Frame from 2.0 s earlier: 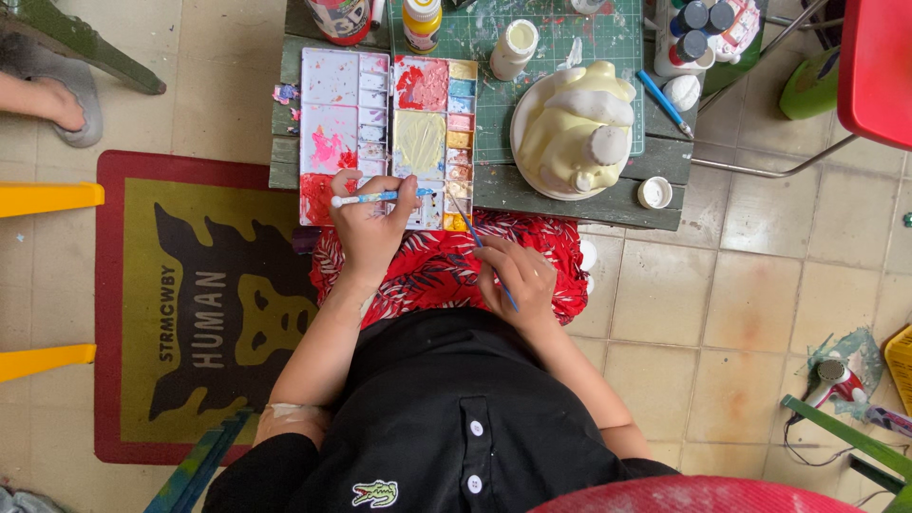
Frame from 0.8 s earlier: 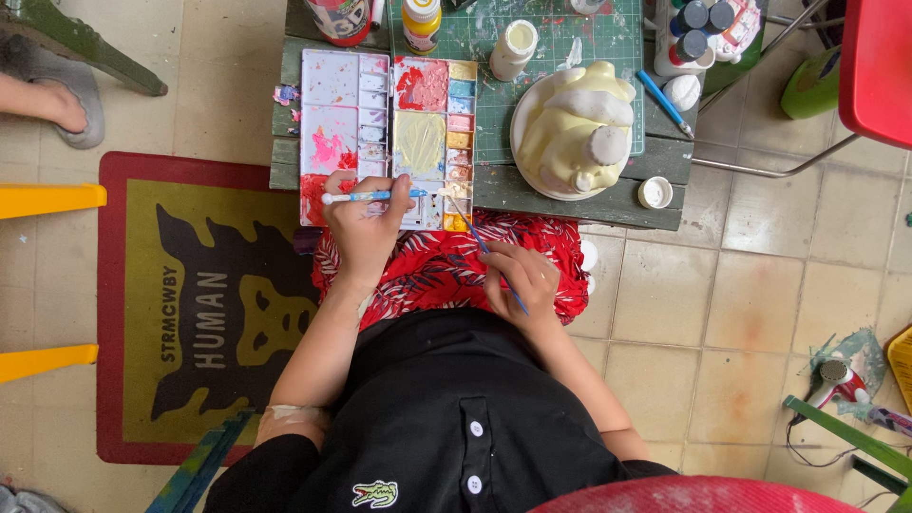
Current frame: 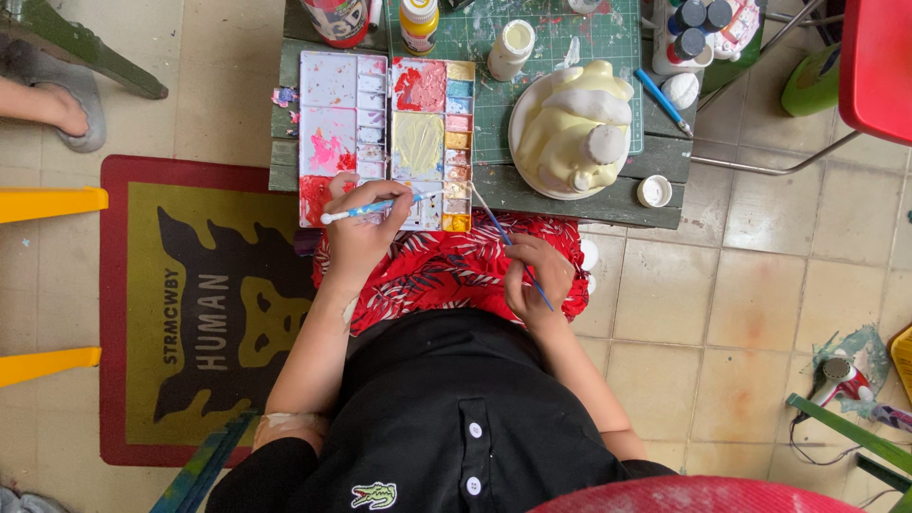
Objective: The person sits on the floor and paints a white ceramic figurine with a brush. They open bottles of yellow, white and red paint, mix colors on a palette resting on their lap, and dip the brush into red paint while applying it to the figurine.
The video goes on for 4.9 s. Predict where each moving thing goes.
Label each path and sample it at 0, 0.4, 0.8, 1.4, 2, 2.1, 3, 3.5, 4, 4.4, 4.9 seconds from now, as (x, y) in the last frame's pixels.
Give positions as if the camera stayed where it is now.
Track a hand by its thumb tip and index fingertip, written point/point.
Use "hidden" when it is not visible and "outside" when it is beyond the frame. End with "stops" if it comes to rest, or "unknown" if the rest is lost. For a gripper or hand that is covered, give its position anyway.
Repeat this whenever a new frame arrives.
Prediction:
white and light-blue paintbrush: (373, 208) (376, 218) (332, 178) (358, 153) (378, 154) (378, 157) (378, 144) stops
thin blue paintbrush: (509, 242) (495, 247) (506, 234) (508, 221) (500, 206) (502, 203) (505, 207) (501, 209) (495, 202) (504, 196) (509, 201)
left hand: (410, 195)/(403, 193) (416, 204)/(409, 202) (355, 165)/(348, 159) (353, 146)/(367, 139) (368, 159)/(383, 155) (370, 160)/(385, 157) (369, 181)/(382, 178) (373, 182)/(385, 181) (373, 183)/(387, 183) (368, 183)/(380, 180) (342, 173)/(355, 171)
right hand: (515, 255)/(512, 249) (502, 257)/(497, 251) (515, 241)/(515, 234) (512, 218)/(511, 214) (505, 203)/(504, 205) (506, 198)/(504, 200) (509, 199)/(506, 199) (500, 199)/(498, 201) (496, 195)/(498, 195) (505, 191)/(503, 193) (507, 201)/(510, 194)

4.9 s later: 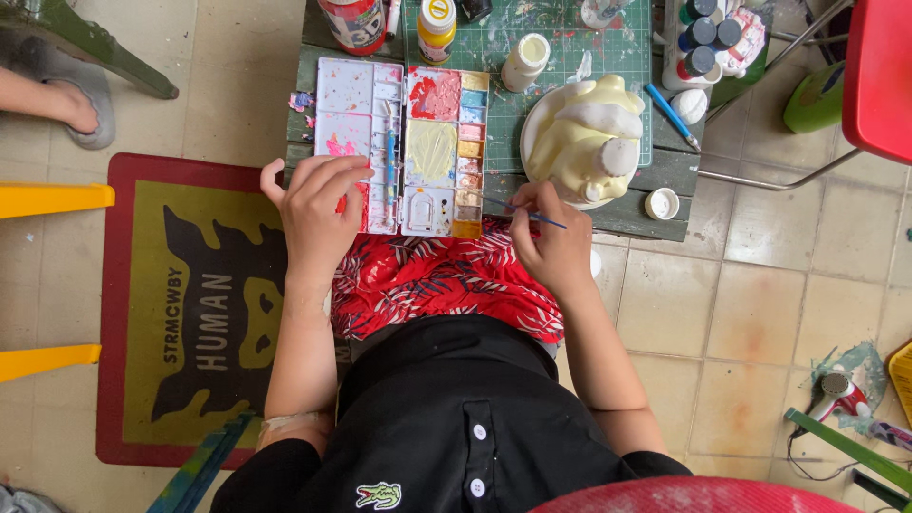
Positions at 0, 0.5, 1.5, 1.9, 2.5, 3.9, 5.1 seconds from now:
thin blue paintbrush: (517, 209) (510, 224) (736, 215) (597, 142) (528, 167) (533, 153) (563, 58)
small white paint bottle: (524, 64) (524, 64) (517, 62) (508, 179) (448, 227) (463, 223) (467, 142)
small white bottle cap: (661, 204) (661, 204) (676, 207) (569, 188) (486, 226) (493, 215) (506, 120)
left hand: (353, 178)/(366, 176) (363, 184)/(375, 180) (542, 75)/(529, 20) (494, 204)/(523, 148) (453, 258)/(464, 203) (479, 251)/(475, 193) (466, 181)/(446, 110)
right hand: (516, 210)/(518, 202) (518, 229)/(517, 222) (640, 207)/(696, 220) (527, 200)/(565, 183) (488, 247)/(534, 230) (495, 247)/(527, 203) (498, 141)/(527, 100)

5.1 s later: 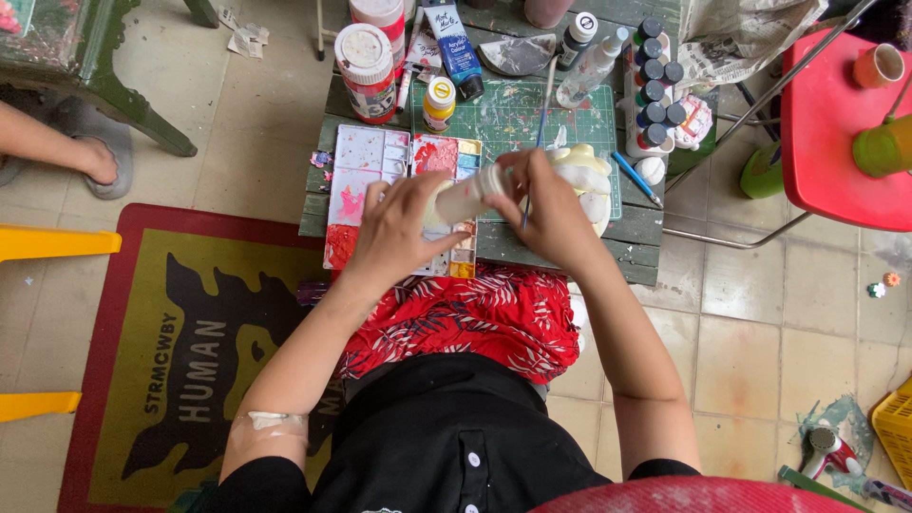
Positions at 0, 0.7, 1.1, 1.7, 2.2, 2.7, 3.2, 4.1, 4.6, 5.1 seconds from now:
thin blue paintbrush: (540, 135) (494, 18) (459, 108) (520, 268) (519, 162) (730, 151) (671, 268) (476, 267) (472, 261) (472, 258)
small white paint bottle: (462, 200) (480, 143) (491, 109) stops
small white bottle cap: (494, 182) (496, 128) (497, 96) stops
red paint jar: (369, 86) (379, 84) (414, 174) (408, 261) (435, 225) (407, 223) (416, 223) stops
white jar lid with red inside: (363, 51) (391, 66) (435, 168) (470, 238) (485, 183) (620, 146) (612, 250) stops
left hand: (460, 234)/(444, 174) (416, 78)/(375, 7) (426, 211)/(423, 145) (431, 233)/(459, 261) (415, 212)/(452, 181) (391, 229)/(438, 212) (422, 251)/(409, 187) (423, 243)/(416, 203) (420, 240)/(416, 210) (417, 238)/(417, 211)
right hand: (488, 200)/(512, 167) (414, 62)/(459, 41) (413, 190)/(431, 129) (488, 265)/(492, 275) (492, 207)/(498, 202) (581, 158)/(653, 160) (586, 257)/(644, 250) (489, 280)/(491, 272) (469, 264)/(483, 261) (471, 258)/(483, 256)

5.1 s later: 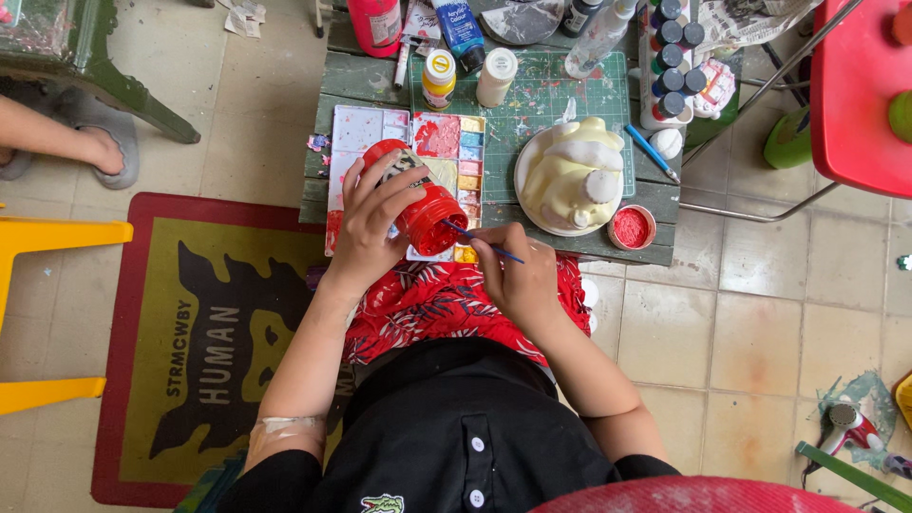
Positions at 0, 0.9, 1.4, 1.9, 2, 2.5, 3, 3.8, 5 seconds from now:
thin blue paintbrush: (477, 239) (538, 241) (468, 252) (536, 239) (536, 237) (456, 247) (500, 237) (504, 247) (518, 243)
red paint jar: (416, 200) (403, 198) (408, 201) (388, 195) (389, 197) (410, 203) (405, 199) (409, 201) (376, 209)
left hand: (421, 219)/(419, 191) (407, 219)/(405, 189) (403, 217)/(414, 197) (403, 217)/(388, 183) (407, 218)/(390, 185) (426, 223)/(409, 190) (419, 219)/(403, 184) (422, 223)/(413, 191) (402, 228)/(367, 195)
right hand: (477, 239)/(489, 236) (584, 235)/(567, 238) (470, 251)/(469, 246) (586, 233)/(567, 236) (590, 231)/(569, 236) (448, 247)/(453, 239) (526, 240)/(520, 238) (535, 244)/(525, 245) (546, 246)/(537, 246)

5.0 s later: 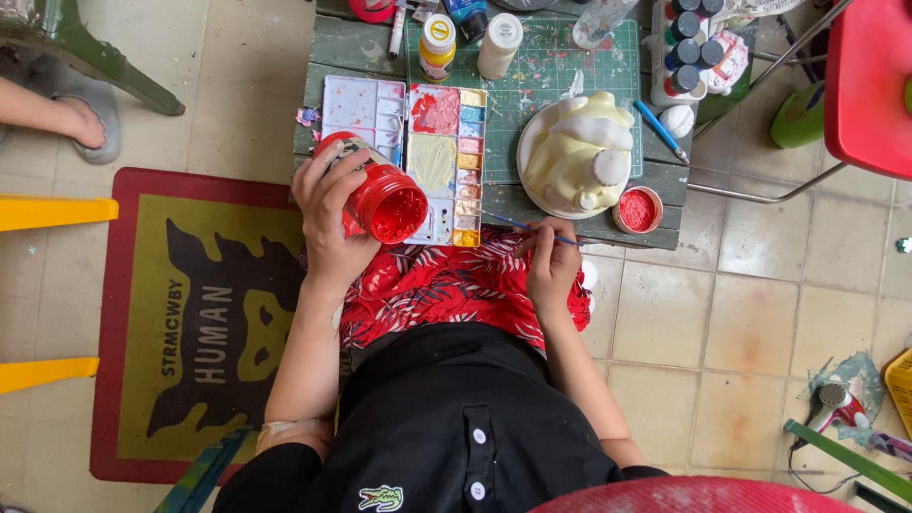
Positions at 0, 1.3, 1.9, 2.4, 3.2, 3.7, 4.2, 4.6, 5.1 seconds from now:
right hand: (549, 228)/(539, 229) (536, 225)/(526, 226) (535, 222)/(524, 223) (532, 221)/(522, 223) (532, 215)/(523, 218) (527, 210)/(519, 214) (522, 215)/(514, 219) (531, 210)/(522, 212) (521, 222)/(517, 223)

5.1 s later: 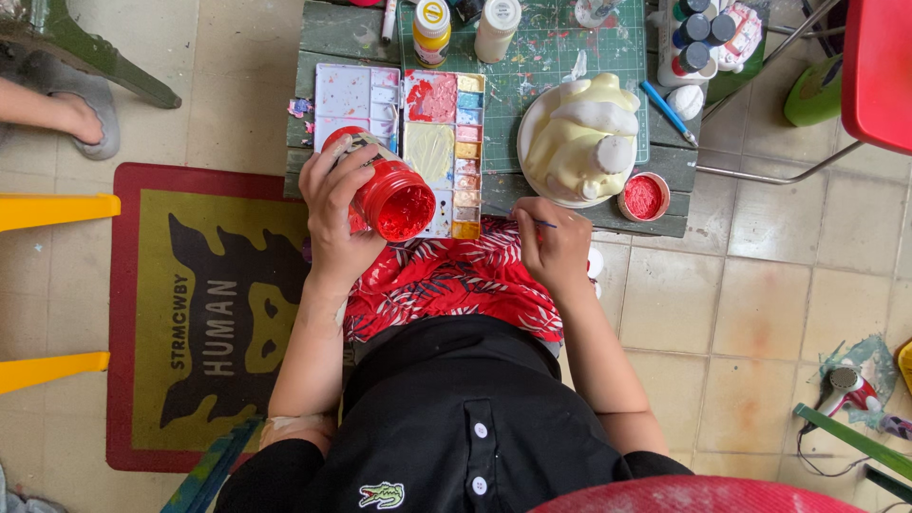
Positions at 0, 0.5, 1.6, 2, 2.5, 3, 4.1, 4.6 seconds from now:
right hand: (523, 209)/(519, 211) (532, 200)/(523, 205) (530, 201)/(520, 204) (523, 207)/(514, 209) (516, 212)/(511, 212) (522, 205)/(515, 207) (533, 203)/(523, 206) (534, 235)/(525, 228)

